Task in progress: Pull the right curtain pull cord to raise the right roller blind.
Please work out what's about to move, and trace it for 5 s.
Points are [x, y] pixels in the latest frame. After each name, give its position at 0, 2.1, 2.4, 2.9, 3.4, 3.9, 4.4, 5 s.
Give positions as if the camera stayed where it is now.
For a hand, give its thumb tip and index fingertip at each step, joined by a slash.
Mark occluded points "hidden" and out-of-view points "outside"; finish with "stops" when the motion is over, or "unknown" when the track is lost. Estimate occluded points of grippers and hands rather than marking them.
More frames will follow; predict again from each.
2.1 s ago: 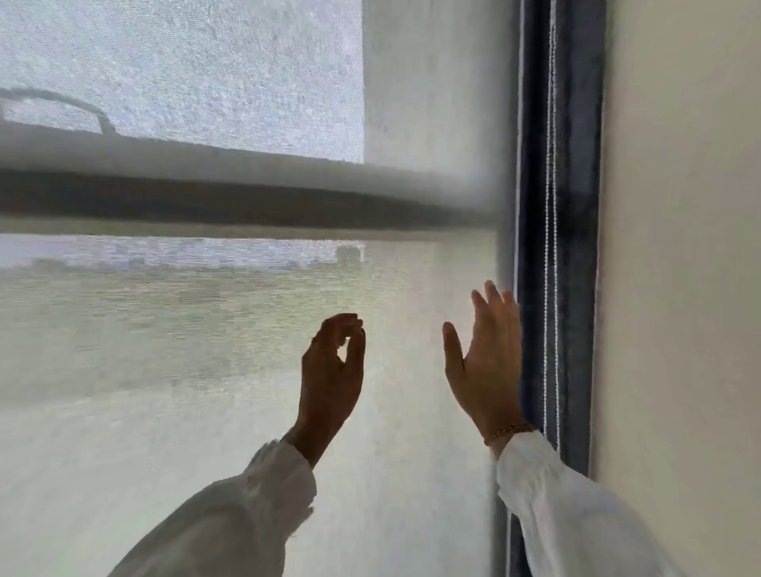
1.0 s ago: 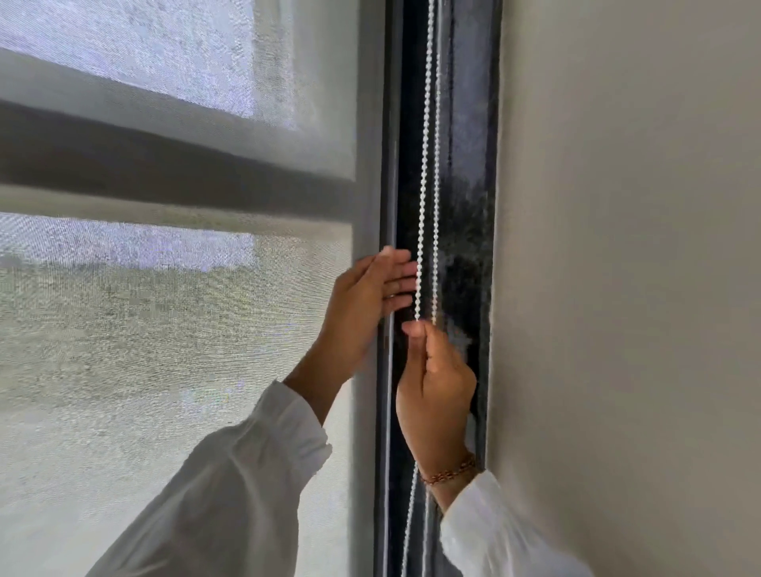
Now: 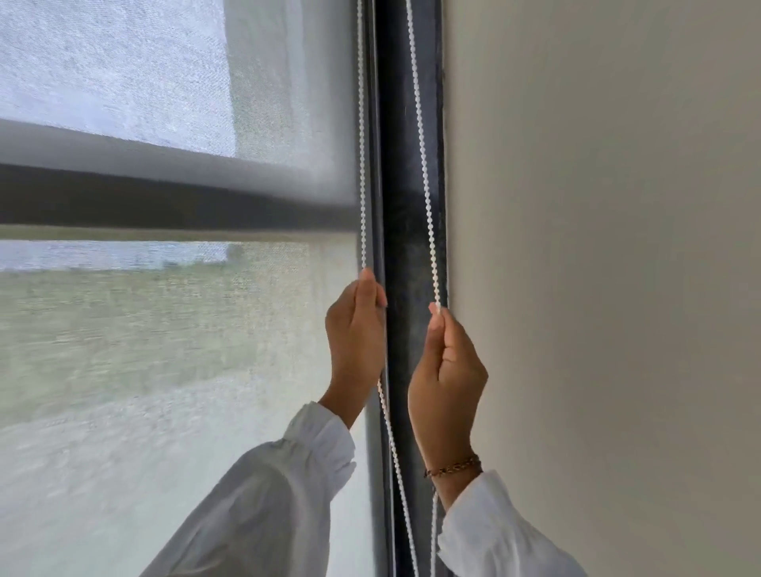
grey fabric roller blind: [178, 285] [178, 285] hidden hidden hidden hidden hidden outside

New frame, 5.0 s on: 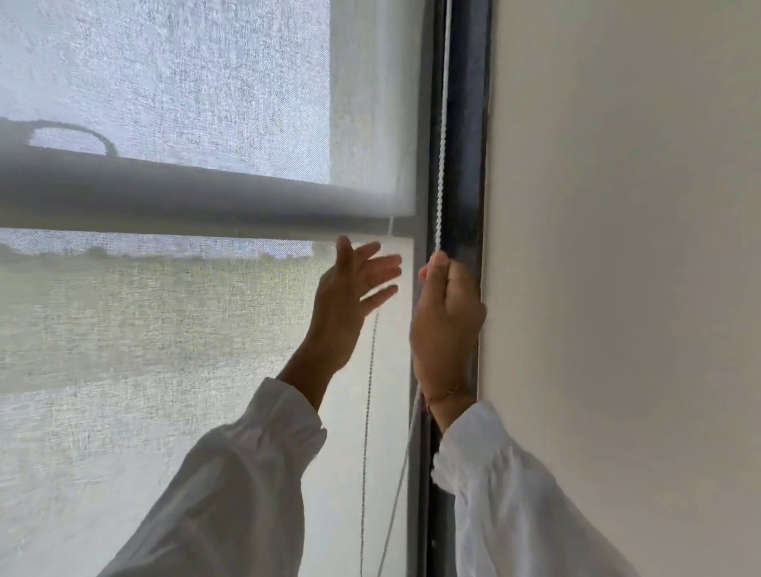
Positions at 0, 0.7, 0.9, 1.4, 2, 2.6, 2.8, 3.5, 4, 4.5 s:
white beaded pull cord: [436, 262] [438, 265] [435, 304] [464, 261] [454, 298] [465, 303] [462, 304] [463, 317] [457, 320] [492, 291]
grey fabric roller blind: [208, 280] [245, 264] [243, 266] [256, 277] [269, 264] [250, 277] [250, 274] [254, 264] [246, 253] [242, 243]
left hand: [348, 239]/[389, 246] [431, 232]/[443, 271] [436, 324]/[434, 360] [434, 361]/[462, 393] [449, 211]/[453, 242] [460, 397]/[455, 432] [450, 394]/[449, 423] [468, 203]/[495, 229] [457, 322]/[472, 363] [438, 343]/[483, 372]
right hand: [440, 256]/[419, 273] [477, 288]/[421, 302] [479, 232]/[434, 247] [465, 237]/[450, 270] [462, 328]/[436, 363] [470, 194]/[449, 209] [473, 206]/[447, 220] [465, 345]/[438, 348] [516, 243]/[484, 244] [513, 168]/[485, 207]

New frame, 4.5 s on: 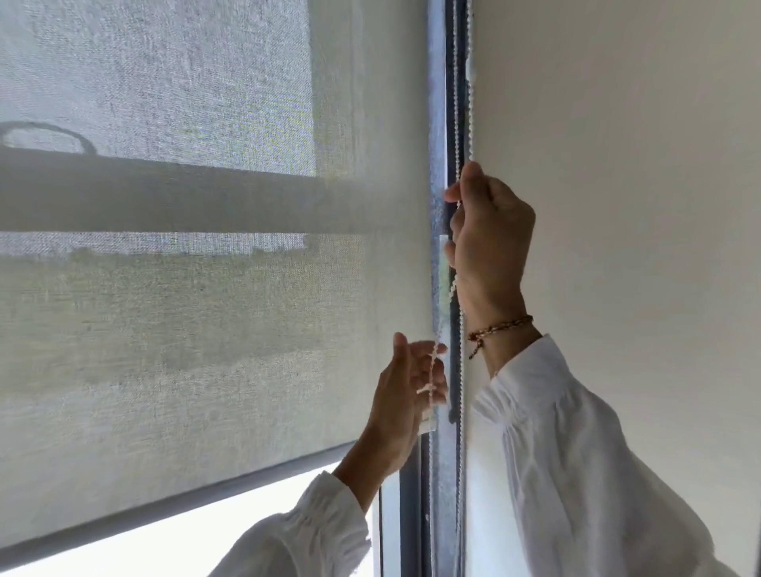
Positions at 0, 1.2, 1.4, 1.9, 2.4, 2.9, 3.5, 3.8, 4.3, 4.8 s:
white beaded pull cord: [455, 280] [407, 308] [412, 301] [433, 257] [420, 274] [420, 265] [433, 280] [444, 291] [454, 281] [469, 270]
grey fabric roller blind: [214, 244] [206, 185] [206, 175] [213, 165] [207, 146] [198, 142] [180, 108] [179, 96] [181, 84] [185, 75]
left hand: [409, 331]/[453, 356] [410, 336]/[411, 372] [410, 369]/[417, 412] [382, 254]/[415, 250] [415, 138]/[431, 175] [415, 200]/[421, 248] [428, 334]/[433, 380] [430, 356]/[433, 402] [438, 369]/[446, 413] [453, 384]/[454, 427]
right hand: [471, 163]/[444, 201] [438, 223]/[397, 246] [421, 186]/[398, 214] [434, 248]/[421, 283] [425, 303]/[415, 342] [481, 255]/[448, 251] [440, 149]/[414, 160] [458, 179]/[435, 189] [460, 203]/[438, 208] [477, 230]/[452, 234]

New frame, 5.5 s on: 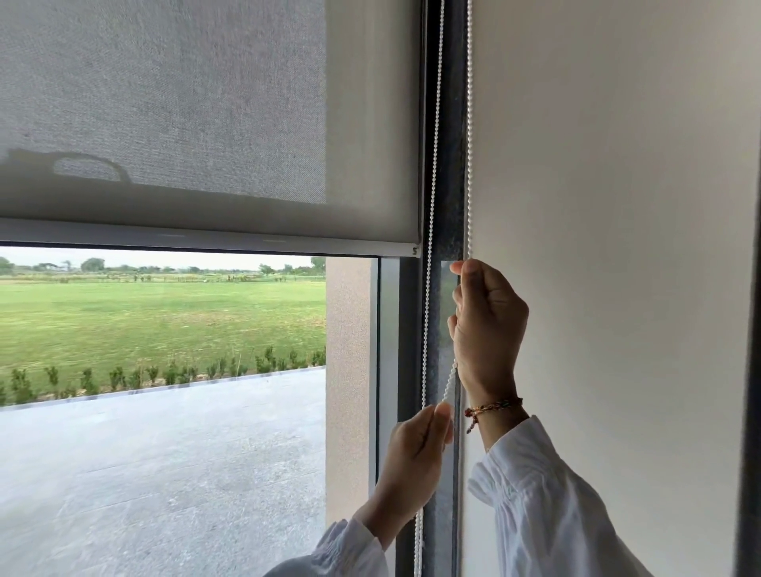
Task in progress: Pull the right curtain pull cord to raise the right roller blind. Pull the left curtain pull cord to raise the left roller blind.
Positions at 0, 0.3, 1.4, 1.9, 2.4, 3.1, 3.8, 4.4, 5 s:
right hand: [469, 264]/[447, 266] [466, 259]/[445, 261] outside unknown

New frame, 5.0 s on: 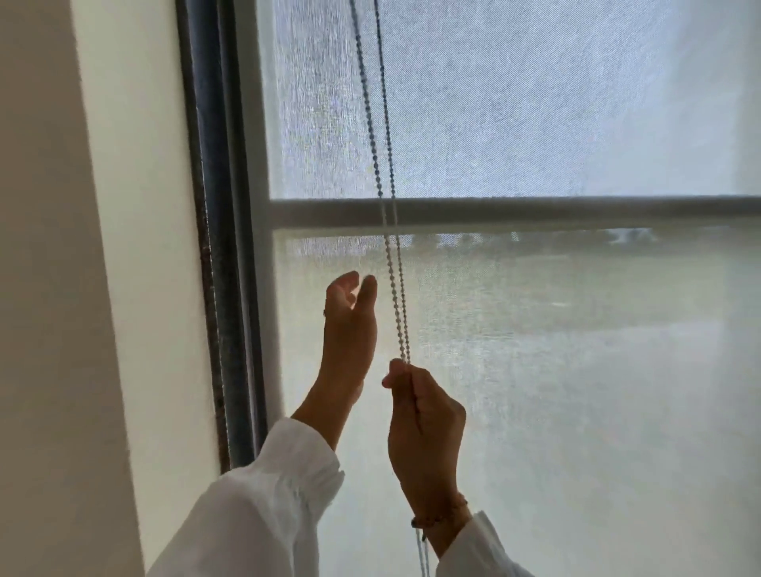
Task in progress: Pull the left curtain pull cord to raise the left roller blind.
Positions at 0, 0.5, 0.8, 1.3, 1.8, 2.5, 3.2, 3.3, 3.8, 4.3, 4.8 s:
white beaded pull cord: [401, 315] [399, 308] [430, 354] [345, 336] [183, 406] [200, 409] [32, 433] [33, 428] [131, 391] outside [21, 365]
grey fabric roller blind: [511, 285] [511, 285] [511, 285] [501, 298] [420, 323] [402, 301] [353, 289] [360, 280] [389, 260] [353, 231] [380, 224]
left hand: [373, 275]/[358, 267] [405, 315]/[442, 359] [438, 379]/[460, 441] [385, 549]/outside [137, 331]/[242, 319] [184, 526]/outside [17, 231]/[70, 232] [50, 218]/[25, 268] [126, 476]/[131, 561] [100, 380]/[139, 427] outside
right hand: [401, 362]/[385, 374] [509, 360]/[494, 334] [503, 338]/[493, 315] [327, 223]/[288, 286] [144, 425]/[181, 489] [190, 260]/[187, 245] outside [6, 564]/outside [128, 232]/[178, 177] outside [71, 425]/[106, 531]

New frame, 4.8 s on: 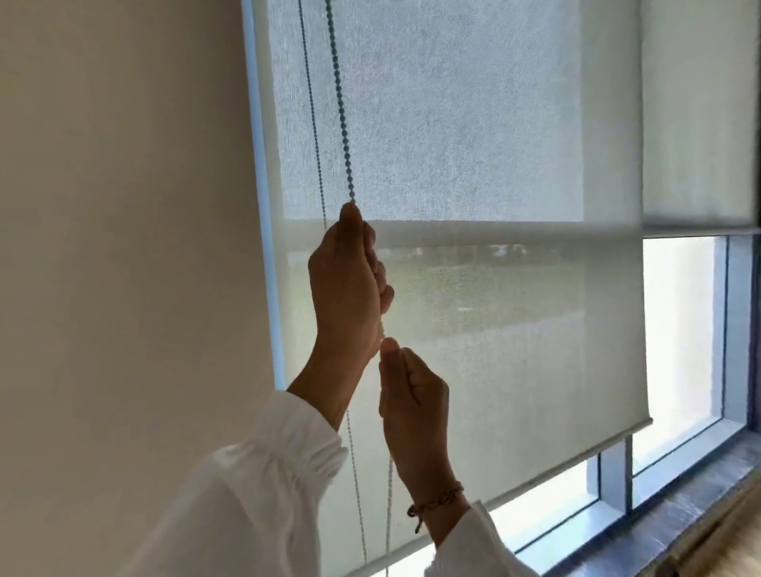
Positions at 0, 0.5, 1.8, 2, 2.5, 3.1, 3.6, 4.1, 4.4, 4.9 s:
white beaded pull cord: [375, 309] [375, 309] [381, 332] [381, 325] [388, 310] [359, 276] [386, 296] [371, 311] [365, 287] [374, 298]
grey fabric roller blind: [464, 244] [464, 230] [459, 210] [456, 194] [460, 174] [469, 159] [467, 163] [459, 161] [454, 152] [448, 131]
left hand: [357, 206]/[377, 250] [390, 387]/[393, 437] [393, 357]/[410, 405] [393, 412]/[399, 467] [346, 262]/[388, 255] [360, 274]/[374, 327] [377, 389]/[405, 437] [361, 232]/[390, 249] [364, 277]/[386, 308] [385, 345]/[397, 390]
right hand: [386, 340]/[394, 393] [376, 226]/[357, 237] [401, 236]/[374, 248] [372, 203]/[347, 236] [388, 329]/[376, 379] [456, 266]/[414, 259] [387, 237]/[363, 251] [375, 369]/[358, 385] [415, 330]/[373, 346] [363, 204]/[340, 226]

